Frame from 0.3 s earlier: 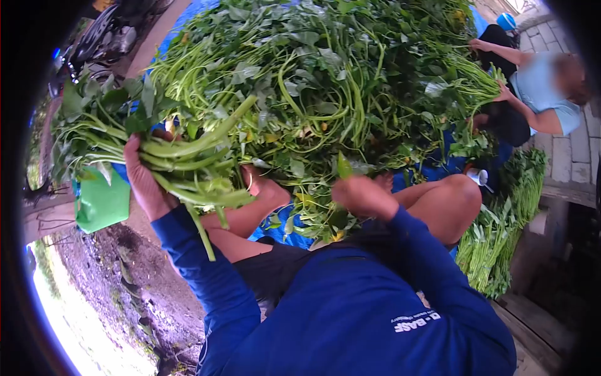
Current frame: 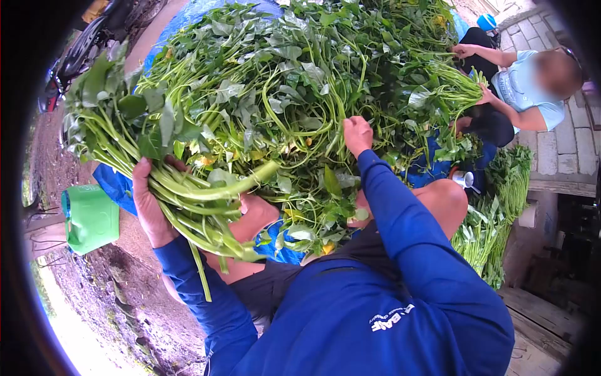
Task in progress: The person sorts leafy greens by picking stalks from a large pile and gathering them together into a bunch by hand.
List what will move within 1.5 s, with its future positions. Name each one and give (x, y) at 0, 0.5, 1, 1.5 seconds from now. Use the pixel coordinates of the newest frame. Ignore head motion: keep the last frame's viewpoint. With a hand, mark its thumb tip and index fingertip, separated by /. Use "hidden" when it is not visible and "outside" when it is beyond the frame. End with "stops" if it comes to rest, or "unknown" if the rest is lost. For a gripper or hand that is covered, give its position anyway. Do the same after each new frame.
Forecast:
bunch of leafy green stalks: (155, 169) (178, 141) (225, 132) (235, 123)
single leafy green stalk: (339, 105) (340, 83) (329, 58) (259, 83)
left hand: (142, 159)/(154, 149) (192, 141)/(207, 142) (265, 150)/(264, 147) (281, 167)/(261, 144)
right hand: (347, 121)/(349, 120) (355, 113)/(349, 106) (337, 108)/(340, 89) (283, 143)/(281, 121)

